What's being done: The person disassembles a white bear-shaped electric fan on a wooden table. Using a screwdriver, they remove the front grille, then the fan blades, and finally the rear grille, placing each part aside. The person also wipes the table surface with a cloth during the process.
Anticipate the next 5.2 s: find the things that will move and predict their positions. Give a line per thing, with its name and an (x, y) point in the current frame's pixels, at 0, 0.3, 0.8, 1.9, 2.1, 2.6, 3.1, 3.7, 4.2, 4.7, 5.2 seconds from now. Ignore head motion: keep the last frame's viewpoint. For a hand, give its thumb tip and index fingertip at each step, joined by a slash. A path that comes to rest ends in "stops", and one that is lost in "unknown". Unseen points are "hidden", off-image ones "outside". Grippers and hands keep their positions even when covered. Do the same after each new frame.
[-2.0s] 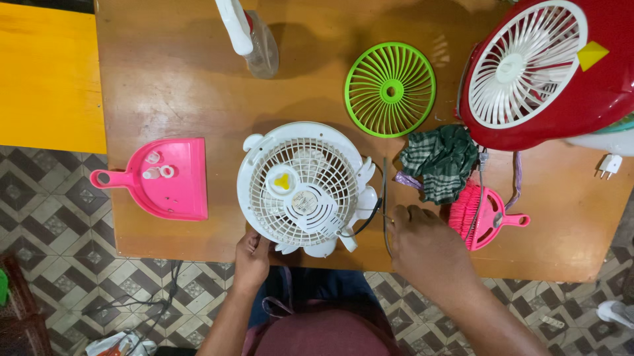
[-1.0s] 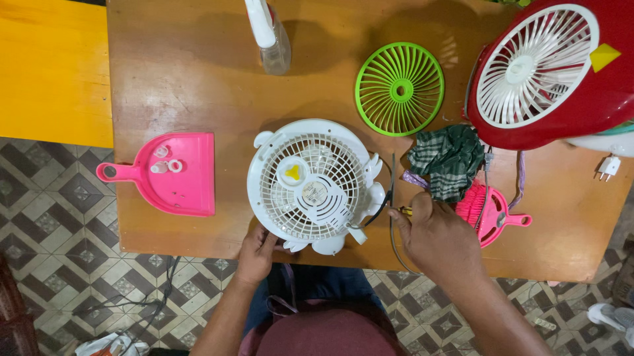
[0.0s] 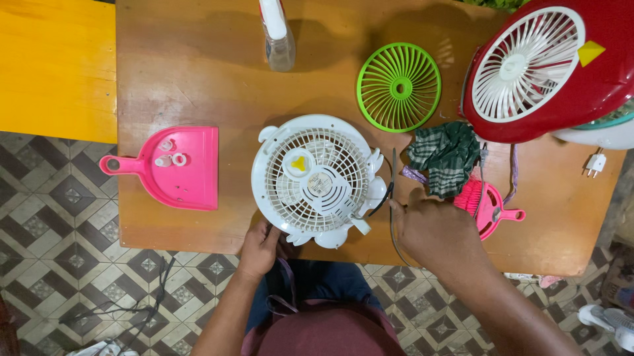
right hand: (401, 218)/(426, 223) (397, 208)/(406, 201) (388, 212)/(398, 206) (400, 210)/(409, 205) (391, 219)/(418, 200) (402, 206)/(420, 206) (399, 206)/(402, 195) (396, 212)/(426, 206) (406, 214)/(433, 218) (402, 210)/(425, 213) (400, 211)/(421, 204)

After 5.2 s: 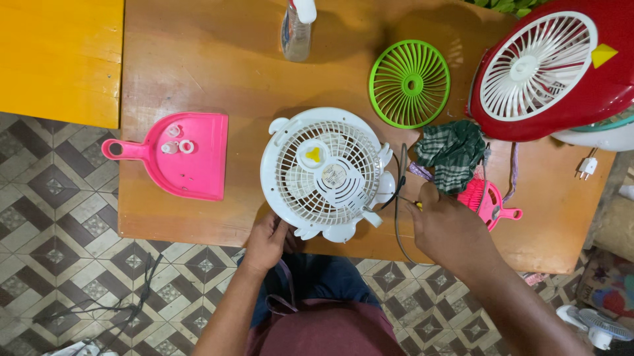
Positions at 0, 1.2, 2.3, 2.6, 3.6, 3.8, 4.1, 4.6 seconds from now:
yellow and black screwdriver: (417, 205) (438, 222) (370, 260) (373, 263) (361, 255) (362, 250) (359, 249) (355, 250)
right hand: (410, 208)/(431, 202) (433, 225)/(440, 216) (364, 264)/(370, 249) (367, 269)/(384, 259) (363, 273)/(372, 262) (365, 268)/(373, 251) (367, 268)/(374, 266) (362, 269)/(364, 265)

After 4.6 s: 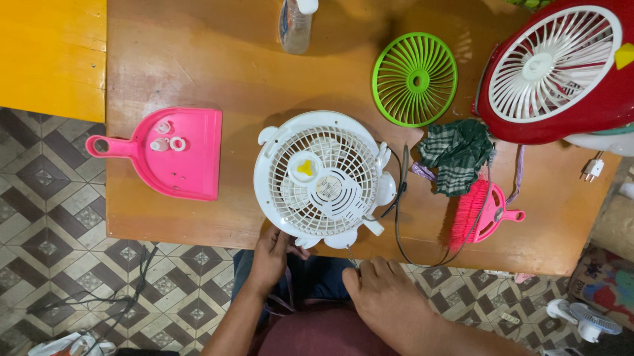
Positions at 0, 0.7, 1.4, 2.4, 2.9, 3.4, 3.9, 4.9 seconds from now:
white fan body with rear grille and cord: (322, 179) (321, 181) (319, 180) (318, 183) (305, 178) (308, 179) (308, 178) (312, 184)
yellow and black screwdriver: (356, 263) (360, 265) (353, 263) (415, 219) (374, 205) (378, 211) (385, 210) (387, 207)
left hand: (287, 227)/(300, 229) (286, 228)/(299, 230) (286, 228)/(298, 228) (286, 226)/(287, 220) (262, 215)/(245, 190) (264, 216)/(246, 191) (263, 216)/(251, 190) (264, 224)/(250, 196)
right hand: (362, 283)/(365, 280) (352, 284)/(377, 280) (364, 292)/(361, 277) (407, 218)/(410, 216) (360, 215)/(378, 191) (363, 217)/(378, 192) (361, 218)/(377, 197) (371, 213)/(374, 193)

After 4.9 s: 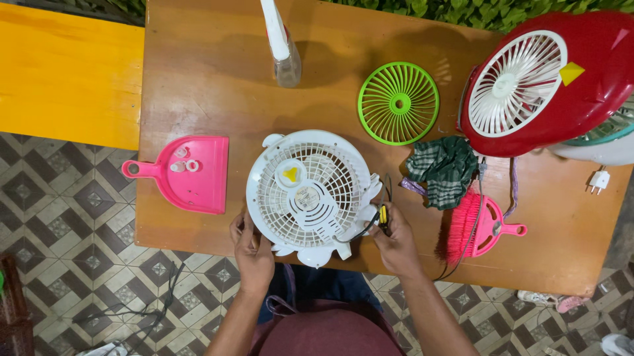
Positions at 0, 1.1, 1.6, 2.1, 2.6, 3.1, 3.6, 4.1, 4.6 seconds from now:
white fan body with rear grille and cord: (311, 196) (335, 190) (366, 197) (373, 197) (384, 192) (385, 188) (376, 181) (349, 184) (343, 181)
white spoked fan front frame: hidden (264, 179) (264, 179) (301, 187) (282, 189) (251, 199) (220, 192) (196, 150) (191, 96)
yellow and black screwdriver: (383, 217) (416, 220) (441, 232) (443, 235) (449, 230) (452, 227) (436, 223) (404, 225) (393, 227)
left hand: (268, 233)/(254, 207) (283, 228)/(272, 200) (256, 234)/(244, 210) (280, 224)/(282, 215) (246, 226)/(249, 214) (212, 237)/(218, 237) (177, 235)/(186, 232) (148, 193)/(154, 182) (137, 136)/(149, 139)
right hand: (367, 223)/(371, 203) (403, 229)/(401, 216) (427, 239)/(427, 222) (432, 240)/(433, 223) (439, 236)/(441, 218) (442, 230)/(443, 215) (425, 225)/(427, 211) (392, 228)/(395, 210) (381, 229)/(385, 216)

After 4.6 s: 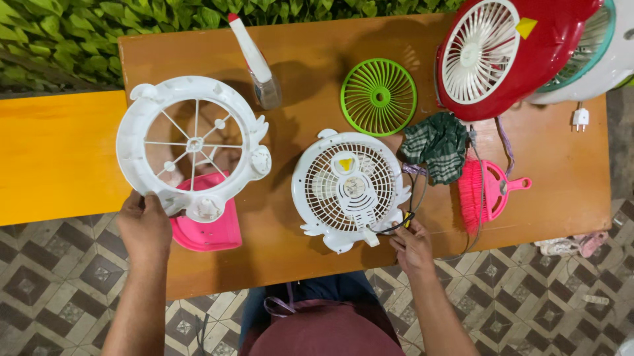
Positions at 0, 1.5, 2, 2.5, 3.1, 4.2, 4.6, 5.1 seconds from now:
white spoked fan front frame: (194, 144) (186, 112) (191, 110) stops
yellow and black screwdriver: (407, 221) (392, 227) (394, 232) (445, 208) (467, 174) (461, 193) stops
left hand: (150, 194)/(161, 194) (146, 154)/(151, 153) (132, 170)/(107, 161) (257, 271)/(258, 256) (285, 252)/(288, 241) (305, 242)/(296, 229) (310, 243)/(298, 228) (319, 249)/(310, 232)
right hand: (397, 225)/(397, 212) (382, 232)/(394, 233) (384, 235)/(404, 232) (442, 212)/(448, 202) (457, 178)/(466, 177) (396, 225)/(391, 224) stops

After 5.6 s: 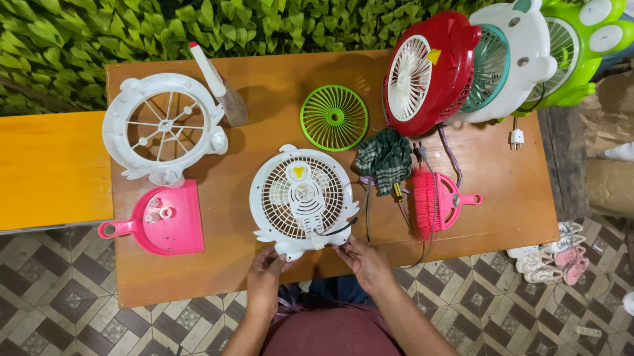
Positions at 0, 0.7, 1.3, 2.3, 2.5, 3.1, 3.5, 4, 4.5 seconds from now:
white fan body with rear grille and cord: (302, 200) (302, 199) (302, 199) (313, 190) (319, 187) (324, 181) (318, 182) (307, 182) (303, 183)
left hand: (283, 255)/(281, 248) (282, 255)/(281, 248) (281, 255)/(281, 248) (270, 239)/(276, 233) (249, 227)/(254, 219) (275, 213)/(271, 191) (273, 210)/(267, 187) (273, 205)/(260, 184) (266, 218)/(253, 189)
right hand: (353, 235)/(342, 240) (351, 237)/(340, 238) (351, 235)/(339, 237) (363, 223)/(358, 217) (370, 220)/(363, 214) (365, 228)/(360, 222) (353, 235)/(351, 226) (347, 241)/(338, 232) (340, 247)/(333, 235)

